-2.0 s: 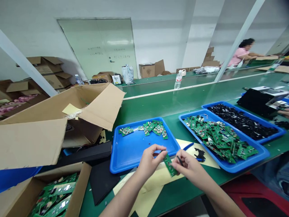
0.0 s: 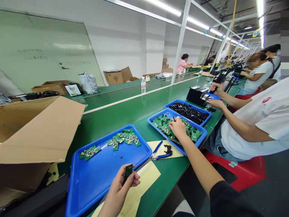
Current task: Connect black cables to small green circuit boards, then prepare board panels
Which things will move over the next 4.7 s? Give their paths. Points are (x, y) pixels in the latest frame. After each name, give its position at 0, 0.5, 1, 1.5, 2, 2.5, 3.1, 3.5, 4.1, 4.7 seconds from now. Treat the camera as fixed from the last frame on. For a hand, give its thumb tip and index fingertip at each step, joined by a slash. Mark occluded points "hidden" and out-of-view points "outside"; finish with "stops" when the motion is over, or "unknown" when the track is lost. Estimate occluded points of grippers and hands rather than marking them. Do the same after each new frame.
small green circuit board: (128, 174) (126, 198) (126, 209) (126, 208) (123, 208) (125, 207) (126, 207) (126, 204) stops
short black strip: (174, 119) (152, 165) (133, 191) (133, 190) (133, 197) (131, 190) (132, 190) (132, 183) (135, 179) (130, 179)
left hand: (135, 174)/(136, 169) (128, 184)/(137, 178) (130, 192)/(140, 181) (130, 190)/(140, 186) (126, 187)/(135, 174) (128, 189)/(139, 187) (129, 187)/(138, 193) (128, 187)/(137, 201) (124, 196)/(137, 181) (129, 194)/(133, 177)
right hand: (170, 125)/(170, 126) (149, 169)/(139, 150) (138, 192)/(120, 179) (136, 190)/(119, 178) (138, 197)/(117, 186) (134, 190)/(117, 179) (135, 189)/(118, 177) (137, 182)/(122, 169) (141, 196)/(141, 200) (134, 201)/(127, 180)

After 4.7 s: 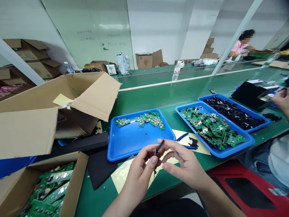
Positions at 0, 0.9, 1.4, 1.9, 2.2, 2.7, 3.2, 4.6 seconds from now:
small green circuit board: (156, 162) (153, 152) (152, 155) (158, 160) (157, 160) (154, 165) (155, 155) (154, 152)
short black strip: (160, 146) (156, 150) (158, 159) (160, 160) (158, 151) (157, 152) (159, 151) (155, 151)
left hand: (158, 157)/(161, 147) (155, 157)/(154, 145) (153, 160)/(155, 149) (162, 170)/(163, 154) (156, 162)/(162, 148) (156, 156)/(166, 163) (157, 162)/(161, 146) (155, 157)/(158, 144)
right hand: (163, 163)/(158, 146) (169, 148)/(163, 152) (160, 167)/(166, 173) (159, 163)/(166, 169) (161, 152)/(164, 159) (164, 148)/(162, 153) (164, 157)/(162, 150) (158, 155)/(160, 158)

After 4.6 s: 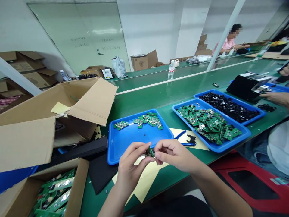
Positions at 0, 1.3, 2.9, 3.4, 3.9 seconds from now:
yellow backing sheet: (149, 166) (149, 166) (145, 169) (145, 176) (143, 175)
left hand: (152, 158)/(153, 145) (129, 182)/(125, 175) (141, 172)/(141, 180) (122, 178)/(122, 185) (125, 132)/(125, 130)

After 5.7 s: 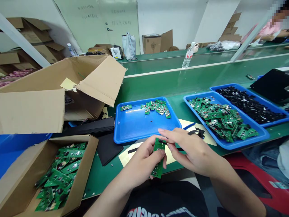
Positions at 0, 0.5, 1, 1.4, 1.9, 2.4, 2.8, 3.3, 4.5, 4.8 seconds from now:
small green circuit board: (158, 158) (159, 157) (158, 156) (158, 155) (158, 156) (160, 155) (154, 150) (163, 145) (149, 134) (153, 135)
long black strip: (167, 142) (167, 141) (167, 140) (167, 140) (173, 141) (167, 143) (164, 126) (168, 129) (163, 151) (158, 157)
left hand: (165, 149)/(169, 142) (161, 143)/(168, 139) (162, 141)/(169, 137) (161, 140)/(169, 138) (160, 139)/(165, 136) (162, 143)/(168, 151) (153, 140)/(164, 138) (166, 151)/(168, 146) (145, 138)/(151, 130) (151, 140)/(155, 130)
right hand: (172, 147)/(159, 133) (169, 145)/(157, 131) (169, 144)/(156, 131) (167, 144)/(155, 131) (170, 139)/(159, 125) (171, 137)/(160, 139) (183, 140)/(176, 130) (170, 140)/(169, 143) (163, 152)/(163, 164) (162, 165)/(161, 179)

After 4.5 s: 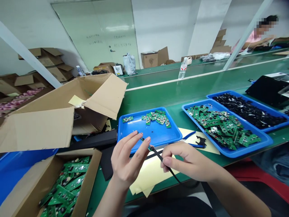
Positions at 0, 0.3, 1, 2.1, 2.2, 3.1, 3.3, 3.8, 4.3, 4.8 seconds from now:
small green circuit board: (148, 145) (151, 146) (150, 146) (157, 152) (159, 154) (156, 156) (156, 157) (163, 159) (160, 151) (148, 152)
long black strip: (163, 160) (157, 167) (161, 159) (161, 155) (161, 155) (162, 149) (163, 146) (167, 151) (183, 143) (160, 154)
left hand: (146, 149)/(151, 141) (151, 151)/(154, 141) (152, 150)/(153, 137) (161, 161)/(164, 142) (162, 164)/(166, 144) (154, 150)/(164, 145) (155, 152)/(166, 157) (163, 159)/(167, 173) (154, 156)/(161, 145) (148, 156)/(157, 152)
right hand: (162, 162)/(163, 174) (160, 174)/(161, 187) (162, 161)/(167, 173) (163, 159)/(167, 168) (163, 159)/(168, 167) (166, 152)/(165, 159) (168, 147)/(166, 149) (174, 146)/(165, 148) (202, 120)/(187, 117) (165, 167)/(166, 171)

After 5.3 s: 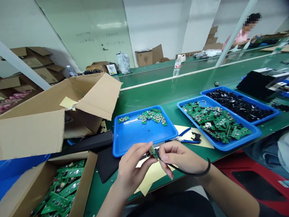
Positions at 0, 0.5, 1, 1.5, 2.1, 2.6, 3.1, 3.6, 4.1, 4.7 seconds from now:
small green circuit board: (152, 153) (157, 159) (158, 164) (151, 161) (157, 147) (179, 129) hidden hidden hidden hidden
small green circuit board: (123, 119) (123, 119) (123, 119) (123, 119) (123, 119) (123, 119) (118, 120) (143, 142) (145, 154) (148, 158)
long black strip: (185, 172) (183, 172) (162, 153) (172, 150) (171, 155) (188, 129) (180, 136) (169, 145) (160, 145) (159, 149)
left hand: (154, 159)/(155, 145) (156, 161)/(157, 140) (156, 154)/(160, 148) (151, 151)/(152, 147) (151, 138)/(153, 139) (144, 128)/(143, 123) (127, 122)/(127, 123) (147, 134)/(148, 139) (154, 146)/(155, 153) (158, 149)/(163, 154)
right hand: (160, 157)/(166, 166) (158, 153)/(163, 160) (160, 153)/(164, 159) (166, 153)/(169, 153) (161, 148)/(166, 146) (181, 126)/(186, 126) unknown

